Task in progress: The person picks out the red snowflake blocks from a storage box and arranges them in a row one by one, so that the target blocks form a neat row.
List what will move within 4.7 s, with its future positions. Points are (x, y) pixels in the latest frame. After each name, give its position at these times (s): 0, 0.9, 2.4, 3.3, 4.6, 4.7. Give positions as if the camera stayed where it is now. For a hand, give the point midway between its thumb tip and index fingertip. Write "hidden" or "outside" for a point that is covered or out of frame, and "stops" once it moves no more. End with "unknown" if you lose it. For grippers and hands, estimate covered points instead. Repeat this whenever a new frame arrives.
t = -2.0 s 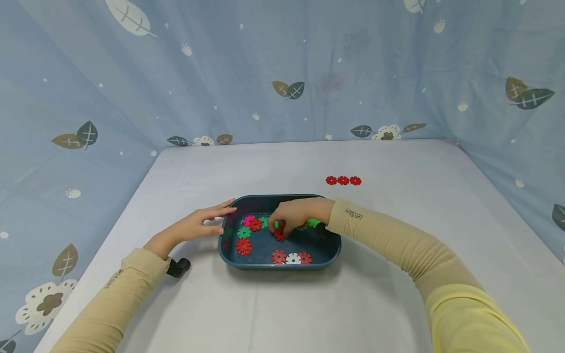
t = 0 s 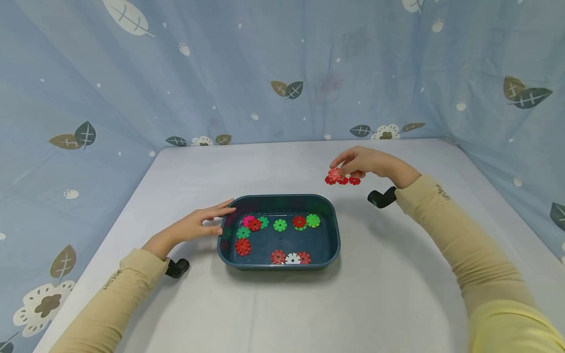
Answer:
red snowflake block: (335, 174) (369, 169) (367, 179) stops
right hand: (334, 171) (372, 166) (368, 179) (370, 162) (275, 192) (266, 201)

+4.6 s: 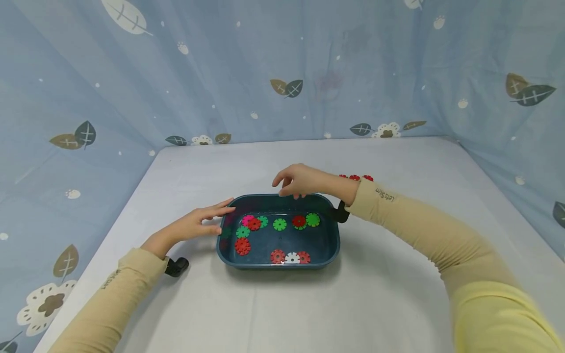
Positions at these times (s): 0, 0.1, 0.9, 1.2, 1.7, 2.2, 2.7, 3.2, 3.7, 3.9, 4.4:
red snowflake block: (254, 225) (254, 225) (253, 224) (255, 228) (256, 231) (257, 229) (260, 225) (274, 208) (301, 187) (317, 178) (349, 170)
right hand: (274, 192) (265, 200) (249, 227) (251, 231) (252, 234) (250, 233) (253, 227) (268, 210) (296, 188) (312, 179) (346, 170)

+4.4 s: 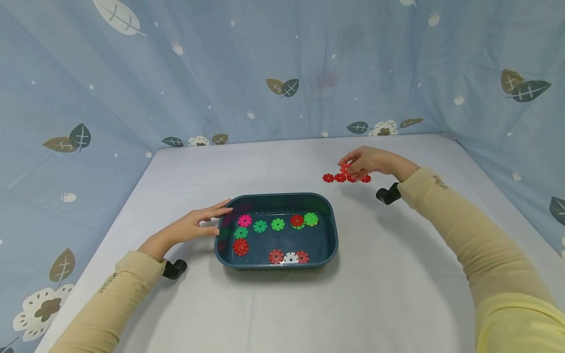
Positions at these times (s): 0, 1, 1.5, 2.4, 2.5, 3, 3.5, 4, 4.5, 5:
red snowflake block: (346, 169) (375, 170) (378, 176) stops
right hand: (343, 168) (374, 169) (376, 175) (379, 177) (378, 177) (379, 176) (355, 155) (310, 172) (273, 211) (265, 244)

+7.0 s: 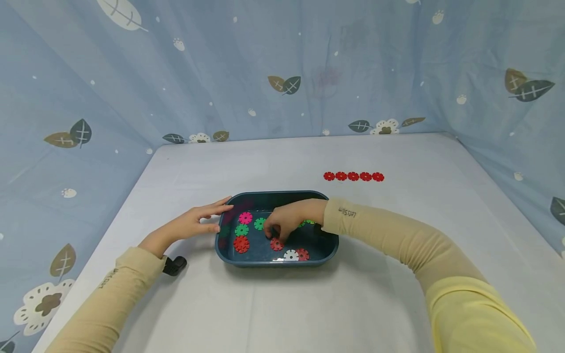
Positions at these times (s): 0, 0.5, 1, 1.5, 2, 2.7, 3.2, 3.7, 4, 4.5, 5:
red snowflake block: (276, 243) (279, 244) (276, 239) (280, 220) (297, 198) (347, 169) (379, 163) (390, 163) (391, 168) (392, 175) (392, 177)
right hand: (272, 244) (276, 245) (273, 242) (276, 223) (293, 197) (346, 169) (377, 161) (389, 162) (390, 167) (392, 173) (393, 177)

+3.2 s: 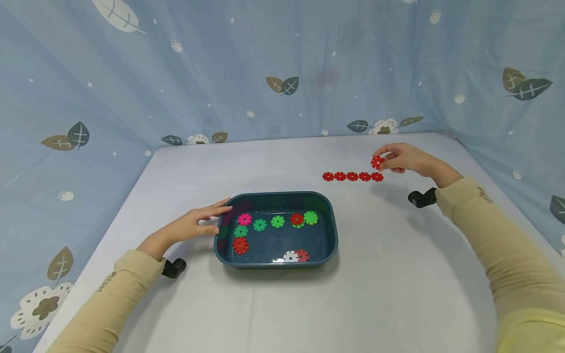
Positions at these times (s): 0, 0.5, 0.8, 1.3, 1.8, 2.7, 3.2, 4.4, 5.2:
red snowflake block: (378, 163) (389, 163) (390, 168) (391, 175) stops
right hand: (376, 161) (388, 162) (389, 167) (391, 173) (392, 176) (393, 167) (369, 150) (282, 197) (288, 223)

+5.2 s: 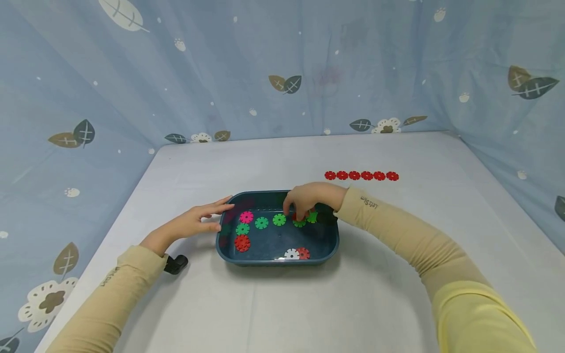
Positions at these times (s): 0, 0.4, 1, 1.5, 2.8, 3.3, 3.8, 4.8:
red snowflake block: (298, 217) (296, 222) (293, 233) (290, 237) (309, 202) (339, 182) (374, 171) (406, 163)
right hand: (289, 221) (286, 226) (290, 234) (289, 237) (305, 199) (336, 182) (374, 170) (408, 161)

